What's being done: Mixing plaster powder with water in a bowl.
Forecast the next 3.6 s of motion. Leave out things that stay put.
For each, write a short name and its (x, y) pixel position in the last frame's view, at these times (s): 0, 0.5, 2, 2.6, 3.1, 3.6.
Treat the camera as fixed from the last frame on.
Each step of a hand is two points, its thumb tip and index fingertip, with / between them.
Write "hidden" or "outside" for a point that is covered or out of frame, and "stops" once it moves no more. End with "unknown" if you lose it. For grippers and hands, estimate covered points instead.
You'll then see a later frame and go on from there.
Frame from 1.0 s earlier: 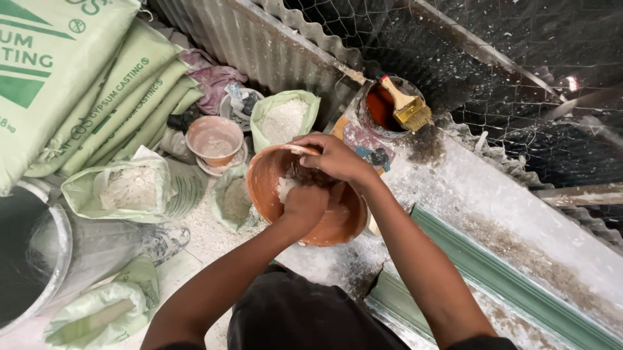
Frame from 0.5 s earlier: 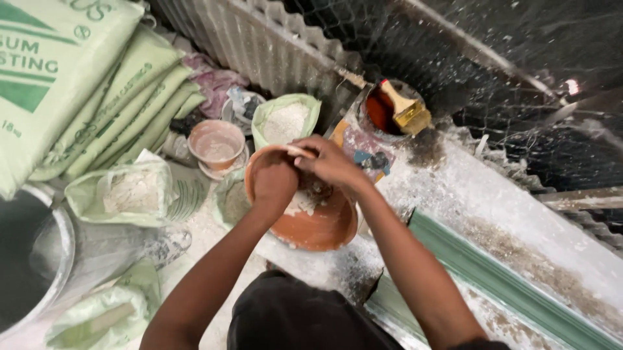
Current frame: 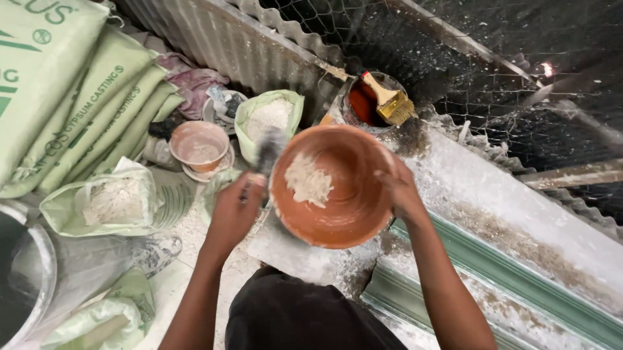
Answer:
orange plastic bowl: (333, 186) (403, 190) (222, 174) (207, 191) (209, 199) (235, 183)
metal putty knife with dark patterned handle: (263, 163) (326, 165) (322, 187) stops
left hand: (266, 185)/(267, 180) (322, 194)/(323, 172) (190, 234)/(140, 208) (235, 226)/(161, 209) (254, 225)/(211, 199) (280, 217)/(237, 194)
right hand: (373, 175)/(377, 146) (458, 200)/(469, 184) (278, 175)/(264, 184) (260, 173)/(247, 176) (257, 169)/(246, 177) (304, 178)/(300, 186)

